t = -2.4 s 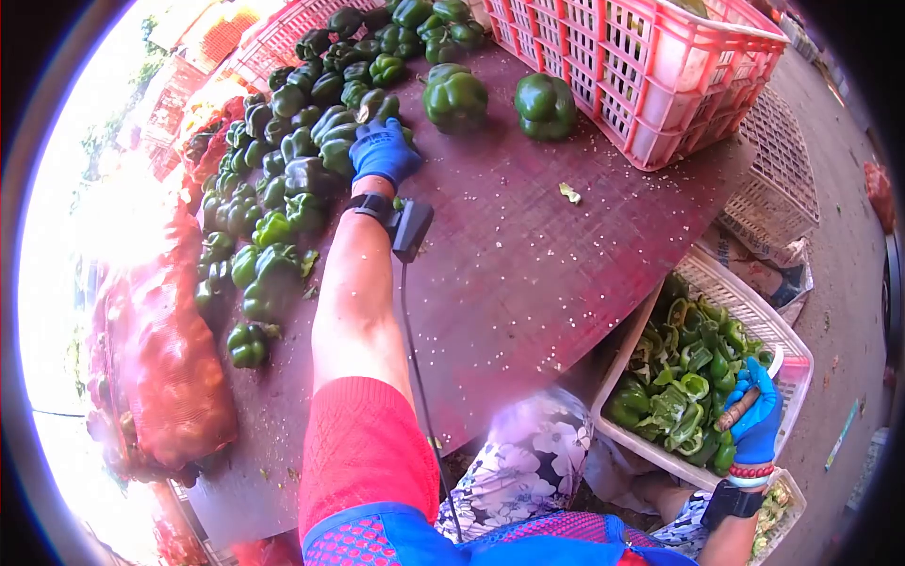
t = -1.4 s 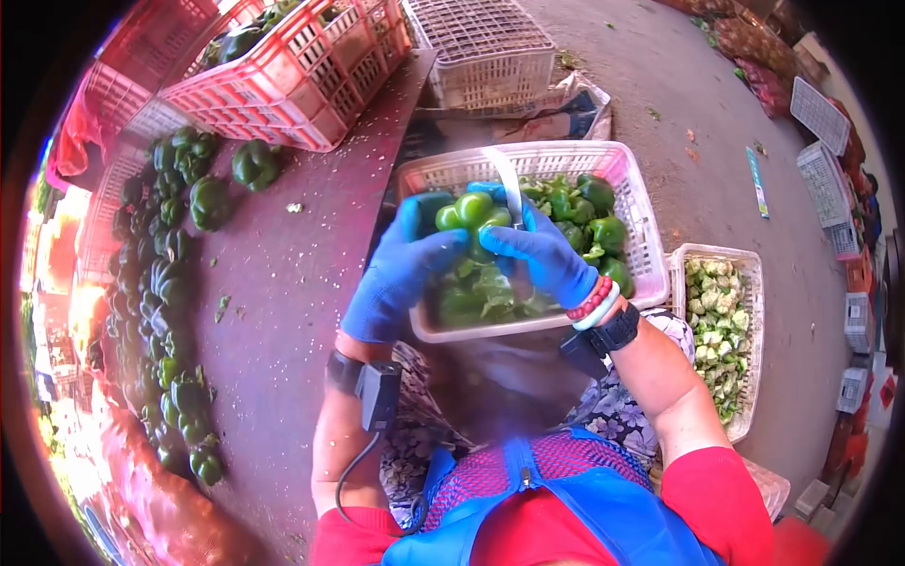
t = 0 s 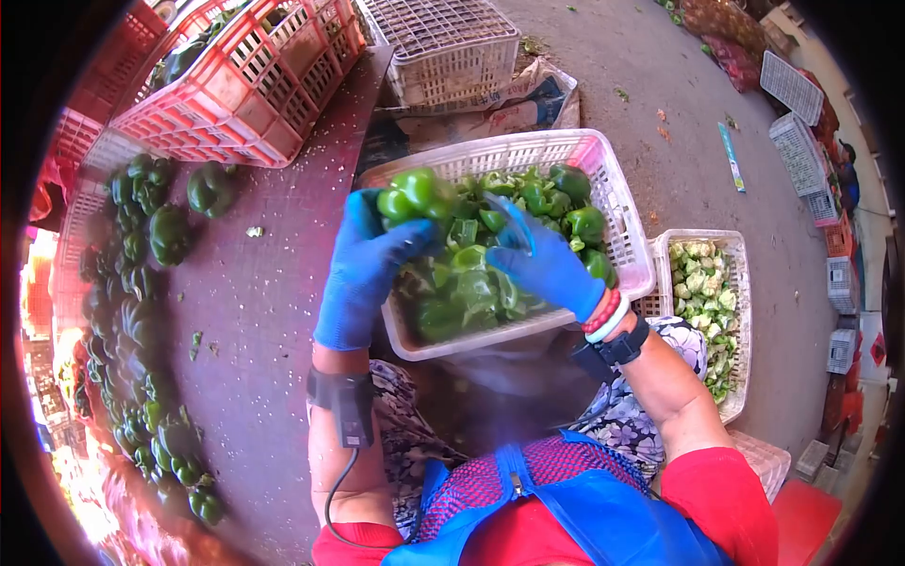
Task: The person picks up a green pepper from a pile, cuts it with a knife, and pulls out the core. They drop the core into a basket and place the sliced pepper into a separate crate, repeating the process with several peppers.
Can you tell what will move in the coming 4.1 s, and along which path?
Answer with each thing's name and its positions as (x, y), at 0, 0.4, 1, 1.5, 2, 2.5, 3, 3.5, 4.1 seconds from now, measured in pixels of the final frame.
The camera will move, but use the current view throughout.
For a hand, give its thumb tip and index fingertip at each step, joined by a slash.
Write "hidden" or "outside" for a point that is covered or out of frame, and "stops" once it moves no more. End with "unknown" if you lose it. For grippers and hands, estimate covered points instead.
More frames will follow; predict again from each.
curved knife with wooden handle: (515, 226) (537, 216) (573, 215) (551, 210) (515, 219) (504, 228) (527, 208) (545, 197) hidden
green bell pepper: (414, 200) (489, 239) (434, 212) (506, 229) (497, 228) (468, 217) (478, 233) (506, 228) hidden
left hand: (430, 226)/(410, 201) (482, 262)/(481, 223) (411, 214)/(430, 179) (486, 247)/(489, 233) (485, 241)/(480, 236) (439, 196)/(458, 180) (424, 203)/(427, 185) (495, 245)/(487, 238) (441, 205)/(436, 207)
right hand: (493, 263)/(501, 202) (496, 261)/(486, 196) (579, 177)/(534, 171) (524, 247)/(504, 186) (482, 255)/(491, 200) (476, 236)/(469, 246) (497, 229)/(502, 229) (524, 217)/(497, 213) (560, 202)/(562, 184)

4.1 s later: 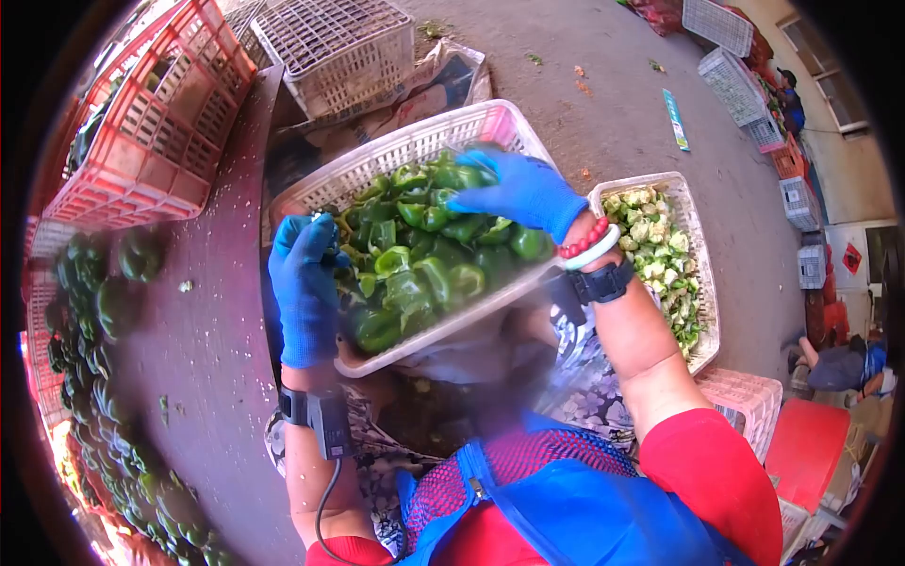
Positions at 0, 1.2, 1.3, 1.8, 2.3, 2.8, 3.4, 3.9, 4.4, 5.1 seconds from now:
curved knife with wooden handle: hidden (531, 219) (521, 211) (455, 223) (464, 239) (471, 253) (417, 263) (511, 235) (500, 245) (522, 230)
left hand: (332, 222)/(328, 225) (282, 225)/(288, 226) (274, 227)/(282, 225) (246, 234)/(252, 232) (249, 232)/(257, 226) (282, 226)/(287, 229) (269, 231)/(268, 233) (288, 228)/(289, 232) (251, 235)/(248, 244) outside
right hand: (458, 186)/(462, 165) (540, 224)/(528, 207) (536, 221)/(525, 209) (457, 247)/(455, 231) (453, 239)/(450, 223) (484, 278)/(481, 261) (421, 281)/(429, 262) (523, 260)/(528, 248) (515, 256)/(510, 250) (542, 233)/(534, 222)

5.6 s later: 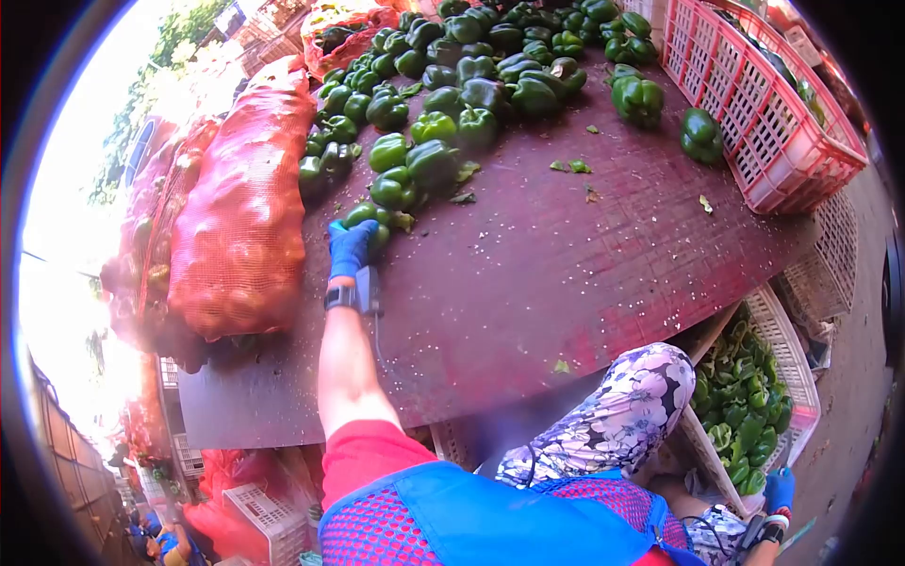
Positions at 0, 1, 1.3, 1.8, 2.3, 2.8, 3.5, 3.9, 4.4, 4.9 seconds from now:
curved knife with wooden handle: (760, 450) (771, 406) (770, 415) (781, 426) (792, 437) (829, 442) (792, 427) (797, 439) (799, 442) (810, 435)
green bell pepper: (366, 226) (787, 391) (789, 401) (784, 413) (769, 436) (796, 388) (780, 410) (778, 424) (780, 429) (794, 409)
left hand: (374, 220)/(353, 215) (784, 404)/(781, 375) (786, 413)/(782, 396) (778, 428)/(777, 394) (760, 447)/(770, 419) (809, 400)/(814, 370) (769, 412)/(778, 387) (778, 426)/(775, 415) (783, 418)/(781, 417) (797, 326)/(792, 325)
right hand: (773, 473)/(774, 476) (770, 419)/(793, 402) (776, 420)/(797, 406) (750, 431)/(759, 422) (771, 454)/(782, 416) (820, 431)/(822, 420) (772, 435)/(800, 396) (785, 444)/(784, 418) (790, 446)/(786, 420) (791, 429)/(796, 405)

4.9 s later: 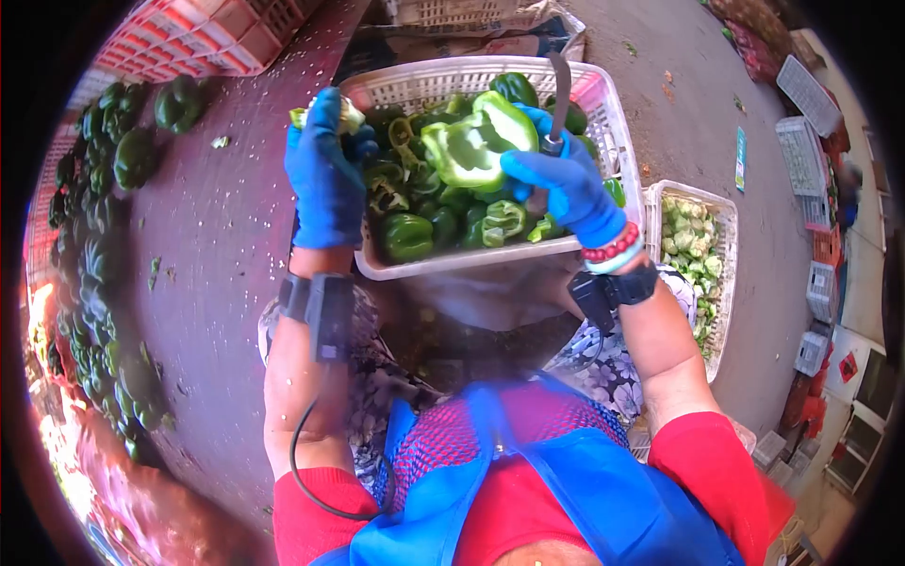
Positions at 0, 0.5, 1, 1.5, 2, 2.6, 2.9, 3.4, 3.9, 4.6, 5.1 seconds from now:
curved knife with wooden handle: (557, 127) (433, 227) (508, 119) (454, 170) (521, 76) (404, 100) (389, 105) (397, 106) (372, 94) hidden hidden
left hand: (338, 99)/(346, 100) (339, 105)/(348, 98) (448, 166)/(443, 150) (448, 176)/(446, 173) (384, 124)/(385, 125) (282, 123)/(291, 121) (279, 127)/(293, 128) (246, 150)/(269, 139) (251, 147)/(275, 137) (258, 135)/(281, 128) (257, 487)/(257, 488)
right hand: (500, 168)/(484, 132) (450, 242)/(454, 230) (471, 157)/(472, 163) (446, 168)/(459, 141) (506, 91)/(516, 81) (412, 119)/(420, 93) (398, 126)/(399, 100) (387, 131)/(389, 101) (366, 115)/(362, 103) (388, 134)/(392, 129) (434, 113)/(434, 112)

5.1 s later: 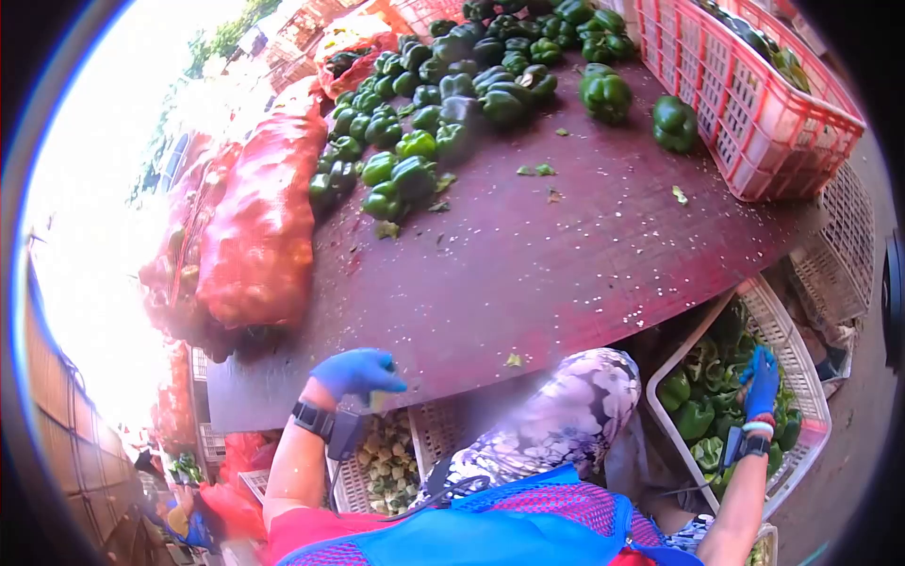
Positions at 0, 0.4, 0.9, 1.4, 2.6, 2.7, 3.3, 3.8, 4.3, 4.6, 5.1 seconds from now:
curved knife with wooden handle: hidden hidden hidden hidden (742, 394) (750, 401) (784, 439) (792, 437) (774, 407) (784, 431) (815, 459)
green bell pepper: (386, 201) (381, 200) (477, 214) (494, 223) (593, 246) (688, 320) (750, 407) (767, 376) (766, 376) (768, 336) (758, 426)
light green bell pepper: (417, 146) (417, 146) (417, 146) (444, 179) (467, 221) stops
left hand: (408, 371)/(398, 367) (385, 200)/(364, 189) (455, 178)/(441, 168) (449, 174)/(442, 164) (563, 239)/(589, 211) (684, 320)/(696, 277) (755, 425)/(766, 401) (777, 406)/(779, 381) (777, 410)/(776, 381) (784, 369)/(780, 339) (770, 440)/(788, 415)
right hand: (760, 350)/(758, 347) (778, 398)/(777, 396) (758, 416)/(757, 417) (730, 424)/(733, 423) (728, 389)/(729, 358) (729, 386)/(741, 335) (763, 440)/(779, 407) (781, 442)/(794, 427) (771, 432)/(808, 409) (759, 434)/(788, 413) (801, 467)/(802, 424)

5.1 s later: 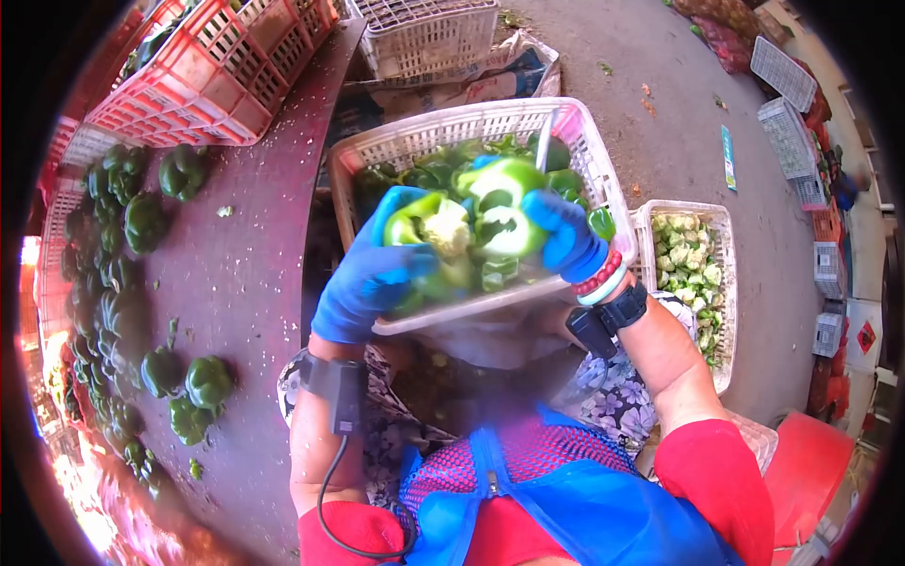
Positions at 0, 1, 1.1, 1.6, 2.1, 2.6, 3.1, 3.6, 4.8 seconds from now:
curved knife with wooden handle: (542, 163) (491, 207) (492, 206) (501, 201) (477, 197) (455, 194) (471, 200) (479, 163) (511, 178)
green bell pepper: (460, 229) (449, 220) (452, 228) (450, 227) (426, 193) (450, 224) (446, 208) (441, 195) hidden
left hand: (435, 256)/(441, 199) (460, 237)/(424, 210) (465, 240)/(429, 220) (440, 201)/(432, 197) (439, 199)/(431, 182) (460, 247)/(443, 235) (438, 201)/(446, 198) (430, 203)/(431, 204) (267, 493)/(263, 485)
right hand: (531, 195)/(480, 171) (462, 236)/(460, 192) (467, 240)/(463, 194) (484, 215)/(455, 216) (514, 150)/(520, 141) (442, 242)/(457, 217) (459, 226)/(462, 189) (453, 188)/(442, 184) (507, 161)/(488, 159)

